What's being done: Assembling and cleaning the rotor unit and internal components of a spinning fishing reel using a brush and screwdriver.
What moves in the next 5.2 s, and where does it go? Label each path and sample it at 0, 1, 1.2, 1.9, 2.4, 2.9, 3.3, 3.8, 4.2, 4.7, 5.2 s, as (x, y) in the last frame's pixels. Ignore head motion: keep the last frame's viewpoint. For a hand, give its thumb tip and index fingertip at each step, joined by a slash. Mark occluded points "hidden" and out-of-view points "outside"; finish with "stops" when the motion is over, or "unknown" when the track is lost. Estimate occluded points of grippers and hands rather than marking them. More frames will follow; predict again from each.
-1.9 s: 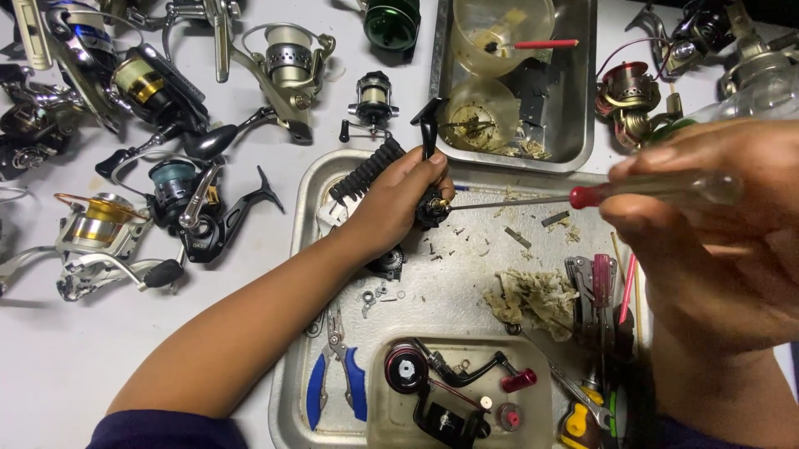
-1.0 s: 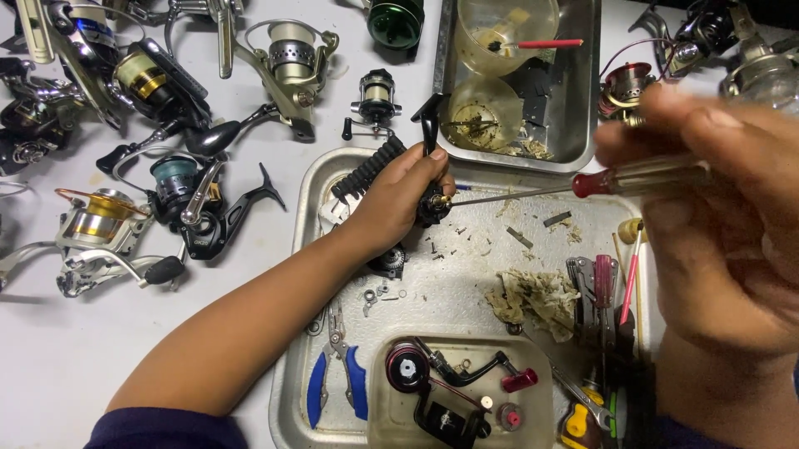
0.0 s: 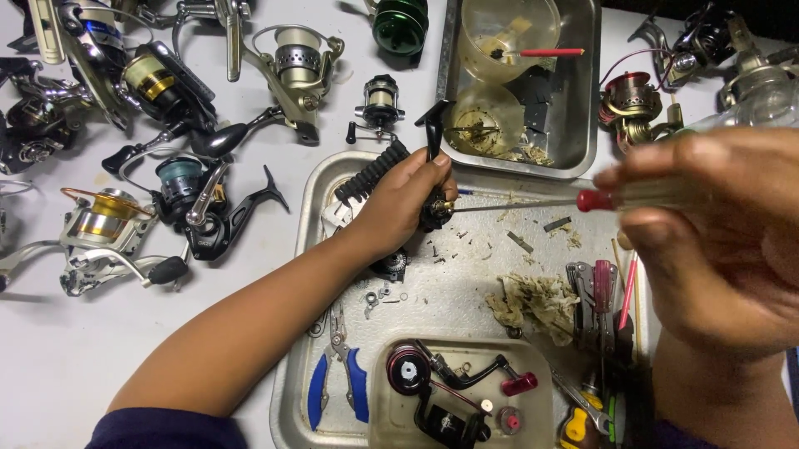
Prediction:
black spinning reel body: (434, 206) (430, 205) (434, 208) (429, 201) (408, 179) (409, 179) (436, 227) (440, 240) (437, 241) (438, 244) (440, 247)
long screwdriver with clear and red handle: (592, 200) (580, 215) (588, 216) (511, 228) (480, 234) (530, 203) (537, 198) (496, 231) (487, 231) stops
tiny screw: hidden hidden hidden hidden hidden hidden (493, 206) (449, 235) hidden hidden hidden
left hand: (443, 158)/(446, 188) (437, 154)/(438, 185) (439, 158)/(445, 188) (428, 148)/(436, 174) (405, 131)/(409, 160) (405, 130)/(417, 157) (453, 177)/(454, 210) (459, 183)/(452, 213) (460, 184)/(449, 213) (462, 187)/(450, 217) (466, 191)/(457, 225)
right hand: (641, 211)/(705, 150) (640, 243)/(704, 180) (615, 228)/(696, 204) unknown

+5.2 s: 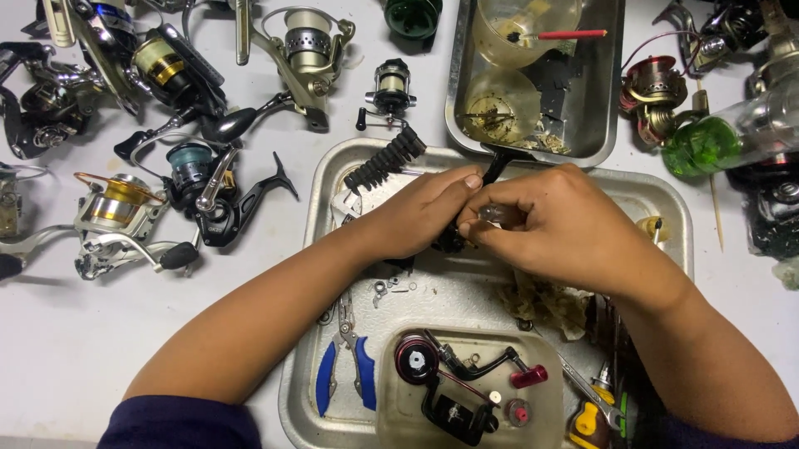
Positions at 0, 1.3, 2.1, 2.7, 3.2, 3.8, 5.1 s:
black spinning reel body: (451, 234) (451, 220) (454, 229) (455, 229) (455, 229) (454, 223) (448, 207)
long screwdriver with clear and red handle: (499, 217) hidden (652, 218) (645, 215) (621, 237) (619, 245) (606, 262)
left hand: (479, 177)/(468, 212) (474, 173)/(468, 204) (486, 189)/(501, 197) (488, 191)/(513, 182) (489, 190)/(505, 194) (483, 180)/(493, 170) (448, 147)/(457, 185)
right hand: (477, 232)/(455, 227) outside/(725, 191) (714, 239)/(694, 188) (698, 233)/(694, 188) (613, 252)/(620, 223) (699, 289)/outside (620, 292)/(680, 292)

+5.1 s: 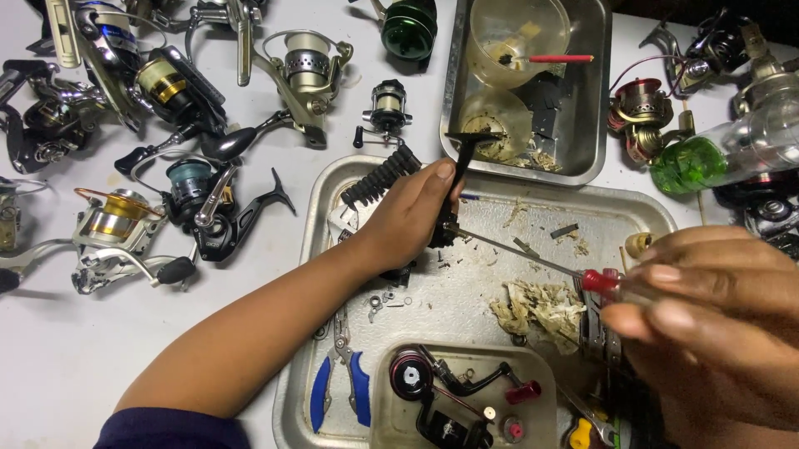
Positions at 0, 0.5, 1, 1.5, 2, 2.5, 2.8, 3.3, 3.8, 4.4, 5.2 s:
black spinning reel body: (444, 224) (439, 214) (444, 218) (447, 219) (451, 222) (452, 224) (451, 222) (450, 219) (447, 206) (423, 205) (437, 219)
long screwdriver with clear and red handle: (597, 282) (610, 302) (619, 305) (601, 294) (579, 296) (556, 294) (549, 293) (537, 296) (559, 289) (580, 274) (597, 313)
left hand: (445, 167)/(453, 203) (435, 165)/(436, 194) (436, 174)/(435, 199) (440, 179)/(438, 202) (449, 188)/(442, 202) (447, 192)/(438, 207) (444, 192)/(437, 210) (439, 199)/(433, 218) (432, 186)/(427, 209) (406, 147)/(420, 179) (431, 179)/(435, 205)
right hand: (611, 311)/(666, 312) (603, 327)/(649, 301) (597, 315)/(629, 289) (610, 308)/(618, 281) (614, 305)/(586, 285) (595, 301)/(556, 288) (572, 321)/(552, 289) (575, 332)/(541, 295) (582, 329)/(555, 288) (595, 297)/(574, 271) (616, 295)/(543, 286)

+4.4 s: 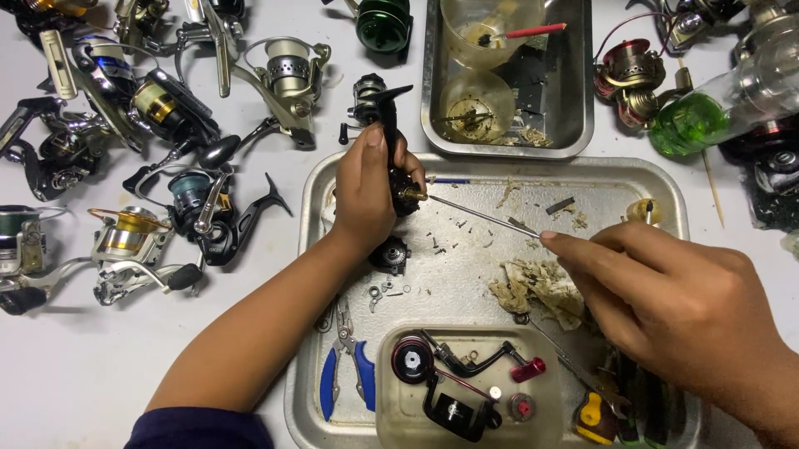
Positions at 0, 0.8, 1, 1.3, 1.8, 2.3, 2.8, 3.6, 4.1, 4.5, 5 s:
black spinning reel body: (402, 190) (417, 202) (417, 199) (414, 202) (404, 187) (388, 181) (405, 190) (409, 186) (407, 207) stops
long screwdriver with clear and red handle: (541, 237) (567, 275) (569, 282) (515, 256) (582, 239) (587, 316) (573, 326) stops
left hand: (377, 134)/(398, 165) (403, 163)/(415, 189) (400, 171)/(402, 199) (394, 175)/(395, 203) (396, 140)/(407, 157) (394, 137)/(405, 133) (403, 138)/(425, 144) (415, 162)/(422, 140) (404, 189)/(402, 193) (338, 113)/(338, 88) (444, 105)/(433, 109)
right hand: (579, 264)/(554, 239) (602, 261)/(527, 258) (603, 268)/(522, 262) (601, 283)/(523, 259) (610, 272)/(582, 233) (600, 342)/(595, 315) (559, 255)/(563, 238) (488, 157)/(481, 140) (392, 156)/(383, 146) (385, 146)/(380, 144) (563, 42)/(560, 18)

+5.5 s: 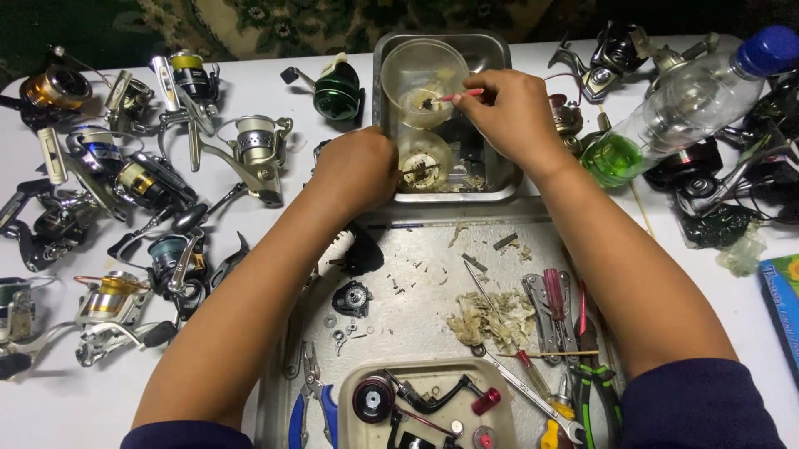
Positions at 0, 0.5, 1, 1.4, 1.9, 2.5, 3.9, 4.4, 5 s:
red-handled brush: (457, 96) (462, 72) (445, 80) (468, 65) (447, 131) (466, 132) (444, 143) (446, 143) (463, 136)
thin metal reel shaft: (417, 170) (411, 151) (408, 143) (404, 140) (410, 144) (408, 148) (395, 144) stops
left hand: (393, 168)/(381, 173) (378, 150)/(372, 157) (387, 145)/(381, 145) (377, 139)/(377, 141) (383, 142)/(377, 146) (383, 140)/(371, 154) (370, 126)/(358, 164) (370, 126)/(344, 167) (368, 125)/(342, 167)
right hand: (454, 97)/(463, 82) (451, 77)/(452, 78) (439, 77)/(438, 82) (471, 58)/(469, 60) (451, 127)/(450, 124) (472, 125)/(471, 123) (451, 140)/(447, 134) (450, 139)/(448, 138) (465, 132)/(463, 130)

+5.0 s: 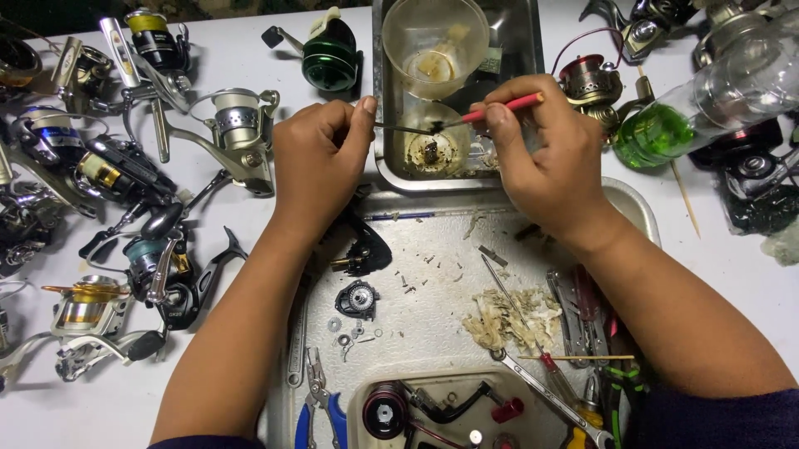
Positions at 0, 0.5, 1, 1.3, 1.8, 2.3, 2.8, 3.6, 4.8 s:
red-handled brush: (484, 112) (489, 108) (510, 86) (512, 89) (504, 95) (472, 111) (490, 103) (478, 113) (480, 111)
thin metal reel shaft: (402, 128) (405, 124) (409, 117) (404, 115) (412, 122) (417, 129) (421, 134) stops
left hand: (369, 102)/(339, 155) (369, 101)/(356, 148) (374, 106)/(367, 130) (367, 103)/(365, 122) (379, 114)/(372, 124) (387, 125)/(378, 126) (395, 131)/(384, 132) (402, 136)/(390, 132) (400, 129)/(386, 134)
right hand: (491, 110)/(488, 107) (498, 101)/(494, 98) (526, 77)/(520, 75) (524, 86)/(517, 85) (511, 95)/(506, 89) (487, 104)/(480, 103) (500, 97)/(493, 95) (489, 103)/(484, 101) (490, 108)/(487, 100)

